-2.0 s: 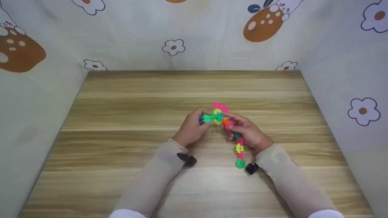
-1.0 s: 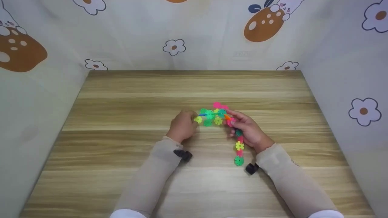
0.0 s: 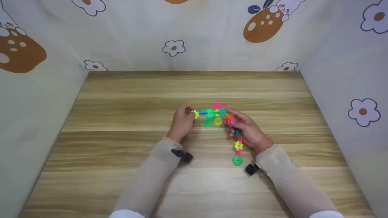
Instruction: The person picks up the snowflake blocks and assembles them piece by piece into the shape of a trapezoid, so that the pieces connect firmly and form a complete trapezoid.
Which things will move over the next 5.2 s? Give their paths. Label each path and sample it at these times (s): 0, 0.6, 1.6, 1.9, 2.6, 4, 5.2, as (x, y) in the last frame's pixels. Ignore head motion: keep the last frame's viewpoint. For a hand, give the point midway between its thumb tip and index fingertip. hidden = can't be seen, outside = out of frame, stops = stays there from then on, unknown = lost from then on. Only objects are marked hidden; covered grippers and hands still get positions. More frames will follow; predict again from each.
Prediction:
yellow snowflake block: (195, 114) hidden (196, 116) (195, 116) (197, 117) (202, 109) (203, 107)
left hand: (192, 113) (196, 114) (201, 116) (200, 115) (201, 117) (194, 113) (201, 125)

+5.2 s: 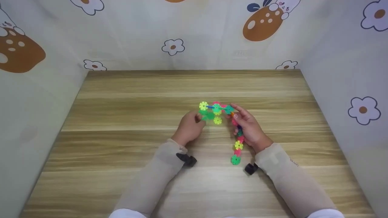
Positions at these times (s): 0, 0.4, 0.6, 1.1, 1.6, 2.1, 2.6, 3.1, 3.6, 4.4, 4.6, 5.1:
green snowflake block: (203, 113) (203, 113) (203, 113) (203, 113) (203, 113) (203, 113) (203, 113) (203, 113) (201, 126) (209, 122) stops
left hand: (201, 124) (199, 121) (199, 121) (200, 119) (203, 111) (203, 112) (198, 112) (201, 122) (198, 128) (200, 113) stops

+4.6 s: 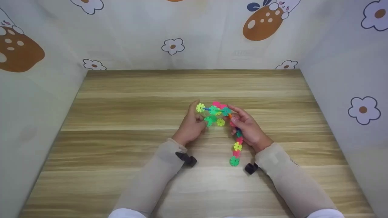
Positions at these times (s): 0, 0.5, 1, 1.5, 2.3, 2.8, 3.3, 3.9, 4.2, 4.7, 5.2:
green snowflake block: (209, 121) (208, 120) (208, 119) (208, 119) (211, 113) (211, 113) (211, 114) stops
green snowflake block: (212, 117) (212, 117) (212, 117) (212, 117) (212, 117) (214, 123) (208, 133) (209, 126) (211, 122) stops
left hand: (200, 112) (201, 112) (201, 112) (200, 113) (200, 115) (209, 128) (205, 133) (206, 129) (207, 128) (206, 126) (207, 124)

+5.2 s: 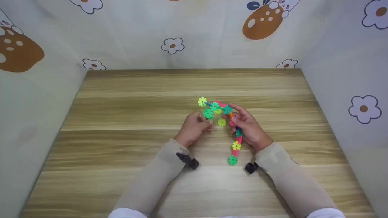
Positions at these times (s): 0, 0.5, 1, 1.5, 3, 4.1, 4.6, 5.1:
left hand: (207, 123) (207, 117) (206, 114) (206, 115) (208, 116) (209, 114) (205, 113) (204, 119)

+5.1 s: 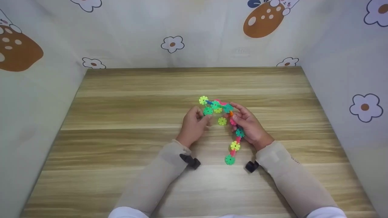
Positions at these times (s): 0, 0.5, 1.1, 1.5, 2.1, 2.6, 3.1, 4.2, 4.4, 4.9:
left hand: (204, 118) (205, 122) (205, 125) (206, 124) (207, 120) (206, 111) (206, 112) (209, 112) stops

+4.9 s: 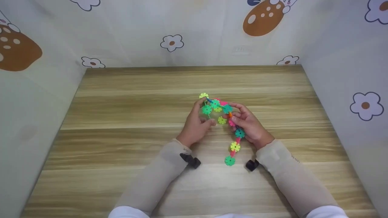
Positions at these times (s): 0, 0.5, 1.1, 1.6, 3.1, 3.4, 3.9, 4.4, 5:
multicolored snowflake block chain: (230, 115) (232, 115) (232, 114) (230, 114) (229, 105) (225, 103) (229, 106) (229, 106) (225, 104)
yellow snowflake block: (204, 96) (204, 96) (203, 97) (199, 108) hidden hidden hidden hidden hidden
green snowflake block: (207, 110) (207, 110) (208, 111) (209, 119) (214, 121) stops
green snowflake block: (209, 116) (209, 117) (213, 116) (216, 120) (223, 120) (223, 119) (225, 123) (225, 123) (226, 120)
left hand: (209, 110) (208, 110) (206, 110) (201, 108) (202, 120) stops
right hand: (227, 112) (228, 112) (229, 110) (228, 109) (222, 123) (223, 121) (220, 126) (218, 127) (220, 123)

